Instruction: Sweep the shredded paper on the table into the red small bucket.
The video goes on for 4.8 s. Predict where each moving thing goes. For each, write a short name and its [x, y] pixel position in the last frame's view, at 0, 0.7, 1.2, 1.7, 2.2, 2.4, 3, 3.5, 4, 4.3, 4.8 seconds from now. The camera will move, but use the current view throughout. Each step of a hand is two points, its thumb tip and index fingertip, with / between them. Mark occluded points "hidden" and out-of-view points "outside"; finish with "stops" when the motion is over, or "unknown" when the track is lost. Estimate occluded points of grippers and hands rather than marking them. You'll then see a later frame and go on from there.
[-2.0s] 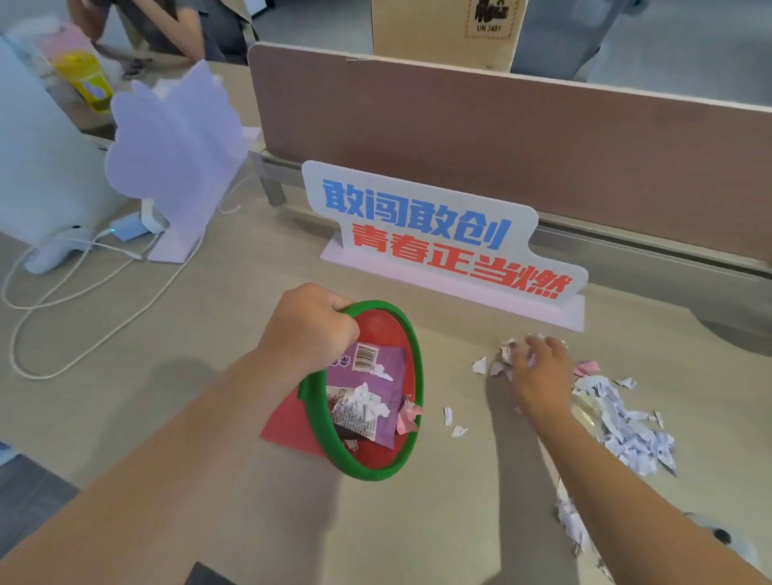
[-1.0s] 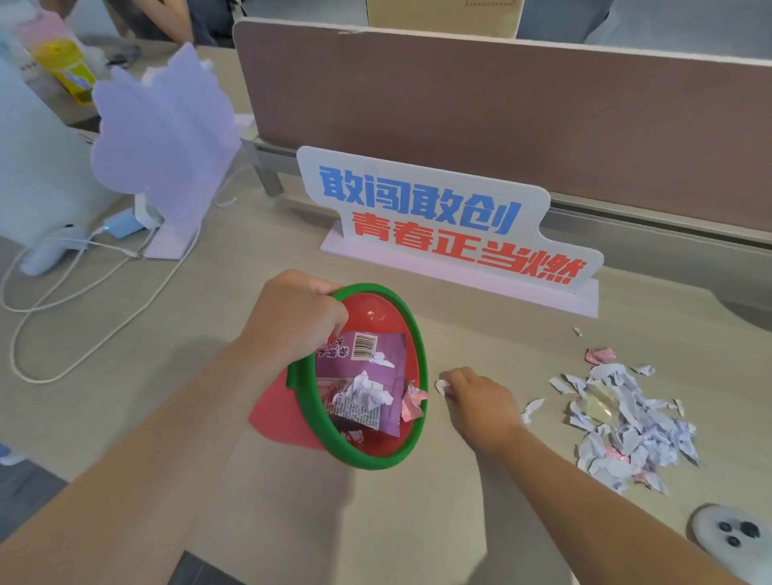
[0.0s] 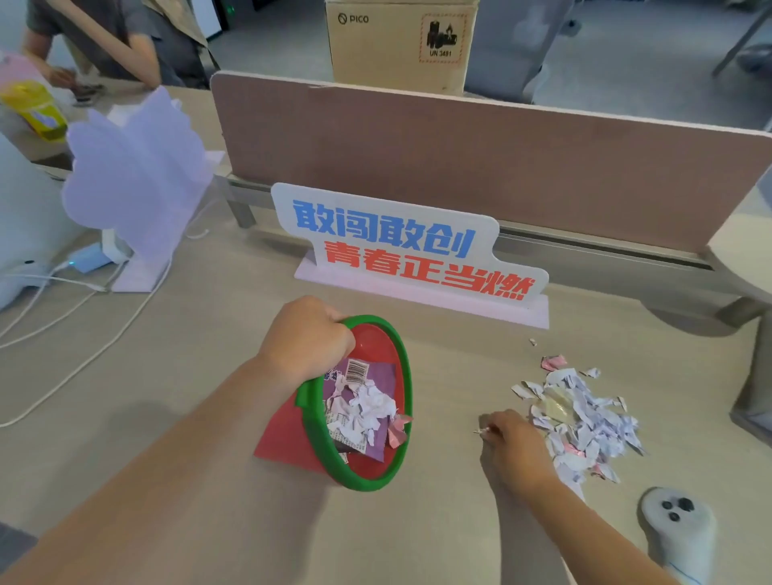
red bucket with green rim: [341, 405] [470, 399] [464, 382] [468, 384] [452, 392] [452, 397] [466, 406] [470, 424] [455, 400] stops
large bunch of shredded paper: [573, 408] [573, 408] [574, 397] [554, 389] [458, 365] [497, 396] [463, 414] stops
bunch of white and pink paper scraps: [579, 464] [579, 464] [579, 464] [579, 464] [579, 464] [579, 464] [579, 464] [583, 484] [568, 422] [542, 408] [531, 383]
left hand: [336, 350]/[343, 345] [479, 343]/[476, 344] [453, 328]/[453, 329] [454, 331]/[464, 329] [460, 333]/[464, 338] [467, 340]/[471, 343] [474, 354]/[472, 353] [480, 366]/[485, 376] [453, 343]/[457, 346] [453, 343]/[456, 348] [458, 344]/[465, 350]
right hand: [492, 435]/[486, 442] [591, 415]/[595, 404] [528, 390]/[544, 377] [544, 386]/[550, 388] [472, 336]/[466, 356] [438, 373]/[450, 384] [552, 426]/[555, 403] [564, 514]/[615, 511] [531, 415]/[584, 409] [541, 412]/[541, 417] [535, 380]/[533, 391]

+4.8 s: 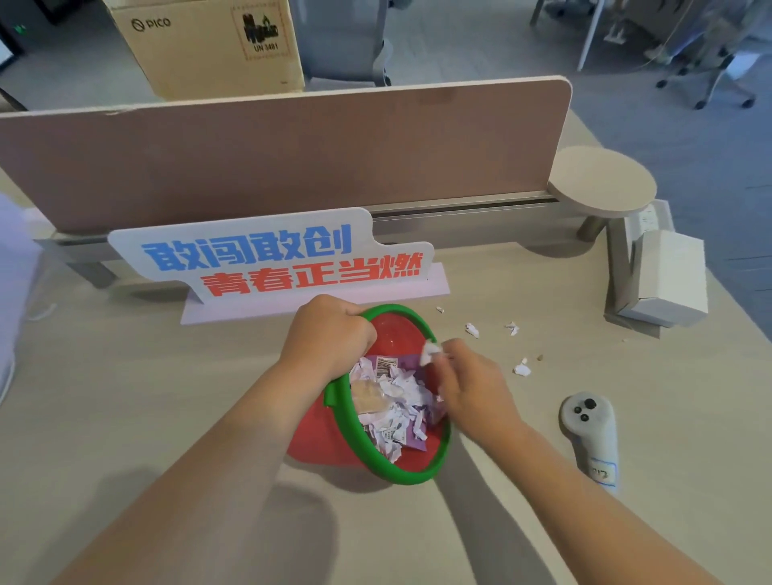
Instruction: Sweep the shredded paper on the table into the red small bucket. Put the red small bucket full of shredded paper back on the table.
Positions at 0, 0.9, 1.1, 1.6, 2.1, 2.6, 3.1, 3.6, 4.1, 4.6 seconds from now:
red bucket with green rim: [374, 398] [381, 387] [380, 383] [382, 382] [383, 383] [387, 393] [376, 386] [365, 393] [370, 397] [366, 392]
small bunch of white paper scraps: [485, 330] [485, 330] [485, 330] [457, 349] [485, 383] [465, 377] [455, 357] [385, 356] hidden hidden
left hand: [355, 346]/[365, 349] [360, 337]/[361, 334] [353, 329]/[354, 333] [361, 324]/[361, 321] [366, 330]/[375, 327] [370, 338]/[386, 331] [353, 338]/[365, 340] [354, 341]/[369, 337] [362, 338]/[378, 328] [349, 342]/[361, 338]
right hand: [437, 353]/[440, 362] [524, 355]/[538, 344] [504, 334]/[511, 340] [432, 325]/[421, 312] [517, 351]/[508, 337] [453, 371]/[464, 370] [461, 359]/[463, 363] [350, 368]/[354, 364] [365, 373]/[372, 379] [432, 343]/[429, 329]

